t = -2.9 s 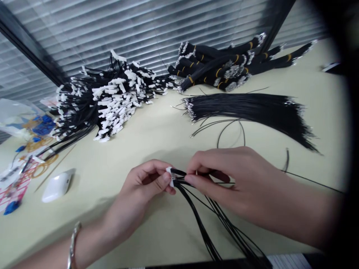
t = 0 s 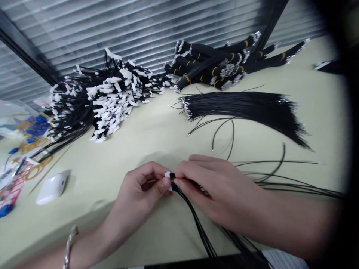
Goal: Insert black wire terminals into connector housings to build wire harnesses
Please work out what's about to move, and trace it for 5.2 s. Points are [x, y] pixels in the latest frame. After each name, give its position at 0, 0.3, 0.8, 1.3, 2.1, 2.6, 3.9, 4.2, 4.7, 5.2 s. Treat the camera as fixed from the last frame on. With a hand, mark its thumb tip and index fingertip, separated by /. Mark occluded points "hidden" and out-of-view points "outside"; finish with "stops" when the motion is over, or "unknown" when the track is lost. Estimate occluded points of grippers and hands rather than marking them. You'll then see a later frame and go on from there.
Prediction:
black wire with metal terminal: [205, 191] [207, 177] hidden hidden hidden hidden hidden hidden hidden hidden
black wire with metal terminal: hidden [219, 118] [192, 133] [180, 156] [190, 176] [192, 175] [186, 175] stops
left hand: [172, 177]/[172, 182] [173, 177]/[174, 180] [173, 177]/[175, 178] [170, 174]/[172, 173] stops
right hand: [183, 179]/[180, 187] [177, 171]/[189, 184] [195, 129]/[193, 134] [187, 151]/[190, 157] [186, 177]/[187, 183] [186, 172]/[189, 181] [192, 179]/[182, 183] [190, 176]/[185, 182] [184, 174]/[184, 178] [184, 174]/[184, 177]

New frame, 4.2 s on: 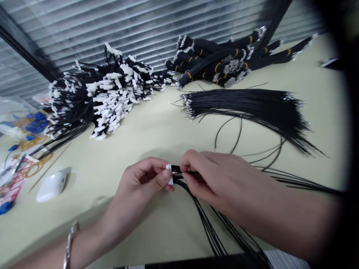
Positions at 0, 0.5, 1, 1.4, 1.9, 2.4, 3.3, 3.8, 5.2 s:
black wire harness with white connector: [176, 178] [176, 178] [176, 178] [174, 178] [173, 179] [173, 181] [176, 181] [178, 183] [162, 205]
black wire with metal terminal: [190, 173] [192, 172] [192, 173] [191, 173] [185, 174] [178, 178] [198, 178] [201, 180] hidden
left hand: [172, 170]/[173, 170] [172, 171]/[174, 171] [172, 170]/[174, 171] [170, 169]/[173, 172] [169, 171]/[171, 173] [172, 175]/[169, 175] [173, 174]/[172, 177] [175, 176]/[173, 178] [136, 192]/[152, 194]
right hand: [193, 174]/[188, 181] [187, 172]/[187, 177] [187, 172]/[187, 175] [184, 172]/[183, 177] [180, 173]/[178, 178] [185, 178]/[181, 185] [191, 178]/[191, 183] [191, 179]/[192, 184] [178, 212]/outside

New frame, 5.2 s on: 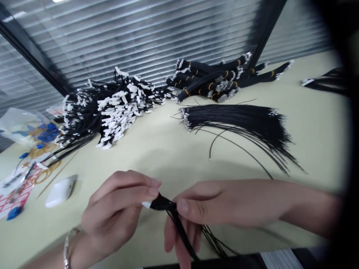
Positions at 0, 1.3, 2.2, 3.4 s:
black wire harness with white connector: [162, 203] [178, 185] [181, 182] [177, 187]
black wire with metal terminal: hidden hidden [192, 123] [189, 184]
left hand: [140, 194]/[154, 193] [170, 188]/[170, 182] [176, 182]/[174, 181] [175, 188]/[173, 186]
right hand: [173, 206]/[170, 264] [195, 185]/[184, 172] [192, 120]/[193, 124] [187, 182]/[189, 192]

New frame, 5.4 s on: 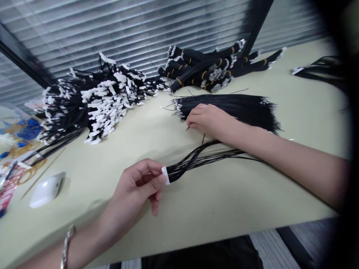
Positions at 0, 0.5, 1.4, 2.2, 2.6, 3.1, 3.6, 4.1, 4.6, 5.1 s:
black wire harness with white connector: [174, 173] [172, 169] [170, 170] [165, 164] [166, 165] [167, 166] [167, 166] [167, 167] [167, 168] [166, 165]
black wire with metal terminal: [188, 128] [180, 135] [174, 169] [172, 161] [181, 157] [171, 165] [170, 166] [170, 167] [170, 170] [181, 165]
left hand: [169, 175]/[167, 175] [166, 173]/[164, 170] [167, 173]/[165, 171] [163, 168]/[160, 165] [163, 169]/[162, 165] [165, 170]/[162, 166] [165, 170]/[163, 168] [165, 170]/[163, 167] [167, 170]/[165, 169] [166, 167]/[163, 166]
right hand: [190, 124]/[189, 127] [185, 133]/[186, 136] [187, 168]/[181, 174] [189, 159]/[172, 164] [182, 164]/[175, 163] [184, 164]/[175, 166] [182, 168]/[172, 166] [187, 164]/[175, 169] [182, 171]/[174, 173] [173, 160]/[169, 165]

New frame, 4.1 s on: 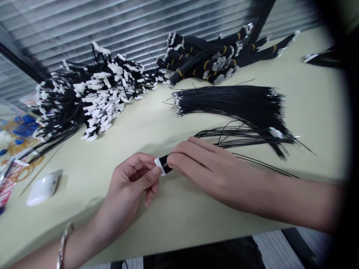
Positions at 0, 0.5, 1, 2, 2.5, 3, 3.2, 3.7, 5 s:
black wire with metal terminal: [168, 165] [168, 168] [180, 163] hidden hidden hidden hidden hidden hidden
black wire with metal terminal: hidden hidden hidden [180, 87] [186, 162] [185, 167] [184, 167] [169, 173] [172, 159]
right hand: [186, 162]/[174, 167] [181, 169]/[173, 171] [171, 158]/[167, 163] [192, 87]/[187, 89] [179, 162]/[180, 170] [184, 167]/[181, 174] [187, 166]/[182, 174] [186, 171]/[177, 180] [183, 157]/[180, 164]

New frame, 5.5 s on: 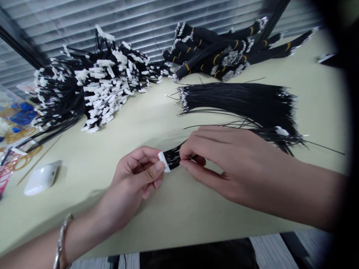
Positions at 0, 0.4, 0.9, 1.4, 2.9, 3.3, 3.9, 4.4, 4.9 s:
black wire harness with white connector: [172, 158] [172, 159] [170, 158] [171, 159] [171, 162] [171, 163] [162, 153] [168, 159] [168, 157]
black wire with metal terminal: [187, 158] [186, 159] [178, 155] [185, 162] [177, 166] [175, 170] hidden hidden hidden
black wire with metal terminal: hidden hidden hidden hidden hidden hidden hidden [185, 112] [198, 76]
left hand: [167, 163]/[163, 160] [167, 163]/[163, 158] [162, 161]/[163, 156] [164, 162]/[163, 156] [167, 166]/[163, 161] [168, 166]/[166, 163] [158, 157]/[156, 154] [163, 161]/[161, 160] [161, 160]/[160, 158]
right hand: [187, 157]/[187, 165] [200, 159]/[189, 167] [197, 160]/[179, 161] [187, 159]/[187, 168] [195, 168]/[187, 175] [193, 171]/[186, 180] [193, 118]/[209, 129] [191, 108]/[189, 114] [204, 84]/[199, 90]

